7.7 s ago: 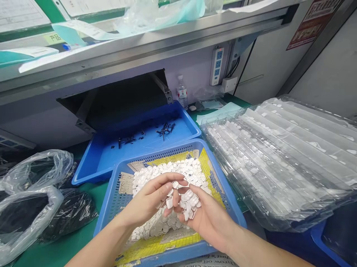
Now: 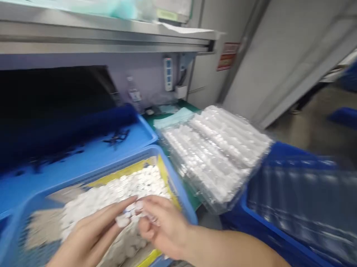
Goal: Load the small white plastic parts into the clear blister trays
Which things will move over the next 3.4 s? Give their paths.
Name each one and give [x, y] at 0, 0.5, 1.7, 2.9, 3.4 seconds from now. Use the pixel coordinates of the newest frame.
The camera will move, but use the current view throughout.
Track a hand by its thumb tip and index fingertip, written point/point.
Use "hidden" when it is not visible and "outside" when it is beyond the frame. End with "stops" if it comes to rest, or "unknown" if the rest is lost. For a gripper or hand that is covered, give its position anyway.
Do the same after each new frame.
handful of small white plastic parts: [133, 213] [141, 214] [141, 220] [134, 223] [142, 231]
left hand: [125, 221]/[135, 201] [113, 211]/[129, 199] [114, 215]/[131, 207] [99, 195]/[122, 190] [126, 254]/[146, 210]
right hand: [137, 205]/[139, 206] [143, 196]/[135, 203] [138, 206]/[134, 205] [137, 203]/[132, 210] [137, 207]/[133, 208]

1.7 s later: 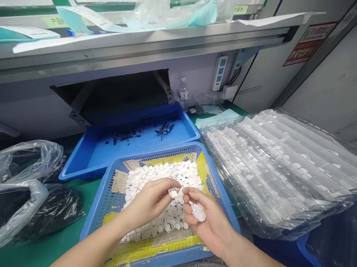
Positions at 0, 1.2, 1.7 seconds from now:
handful of small white plastic parts: [190, 205] [186, 204] [193, 214]
left hand: [170, 191]/[182, 190] [165, 171]/[179, 173] [181, 226]/[203, 198]

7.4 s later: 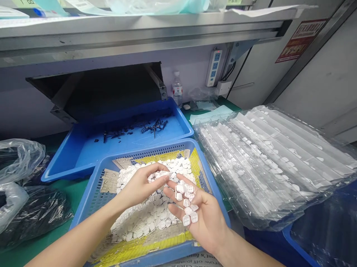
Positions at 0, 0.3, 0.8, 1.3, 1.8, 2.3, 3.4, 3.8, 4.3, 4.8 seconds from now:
handful of small white plastic parts: [186, 201] [186, 202] [188, 205] [188, 205] [176, 198] [178, 197] [177, 196] [173, 200] [186, 203] [248, 120]
left hand: [168, 175]/[169, 175] [167, 173]/[168, 174] [167, 172]/[167, 173] [168, 172]/[168, 174] [175, 190]/[174, 187] [174, 183]/[172, 185] [175, 186]/[166, 195] [176, 188]/[166, 198] unknown
right hand: [187, 199]/[178, 176] [187, 181]/[177, 175] [184, 193]/[177, 177] [184, 183]/[177, 180] [175, 188]/[173, 194] [178, 185]/[179, 196] [168, 196]/[171, 195] [160, 203]/[167, 198] [188, 208]/[192, 198] [256, 115]/[245, 121]

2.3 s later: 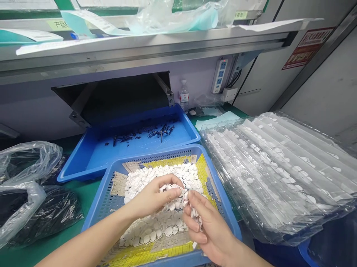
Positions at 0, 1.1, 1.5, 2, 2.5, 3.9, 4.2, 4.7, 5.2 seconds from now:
handful of small white plastic parts: [187, 203] [186, 202] [183, 205] [197, 208] [257, 127] hidden hidden hidden hidden
handful of small white plastic parts: hidden hidden hidden hidden hidden [183, 198] [187, 203] [184, 202] [189, 205]
left hand: [184, 188]/[181, 190] [184, 191]/[175, 200] [185, 193]/[175, 203] unknown
right hand: [188, 190]/[188, 201] [177, 201]/[180, 200] [169, 208]/[175, 204] [201, 214]/[202, 204] [265, 122]/[253, 128] [194, 192]/[193, 184] [193, 189]/[185, 190] [191, 189]/[181, 185] [195, 202]/[179, 186]

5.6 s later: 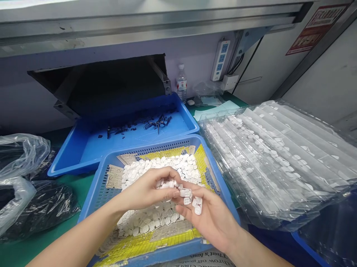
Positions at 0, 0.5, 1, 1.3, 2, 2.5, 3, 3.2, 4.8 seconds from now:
handful of small white plastic parts: [185, 195] [188, 199] [185, 202] [184, 198] [184, 202] [192, 199] [183, 208] [183, 204] [236, 122]
left hand: [180, 189]/[181, 186] [182, 190]/[183, 191] [178, 175]/[183, 182] [178, 171]/[186, 186] [185, 185]/[190, 184] [182, 174]/[184, 181] [184, 184]/[186, 194] [184, 180]/[186, 192] unknown
right hand: [190, 190]/[179, 181] [186, 186]/[179, 184] [186, 186]/[186, 190] [177, 198]/[178, 189] [178, 195]/[175, 191] [196, 179]/[196, 189] [172, 205]/[176, 206] [176, 200]/[180, 207] [234, 134]/[230, 127]

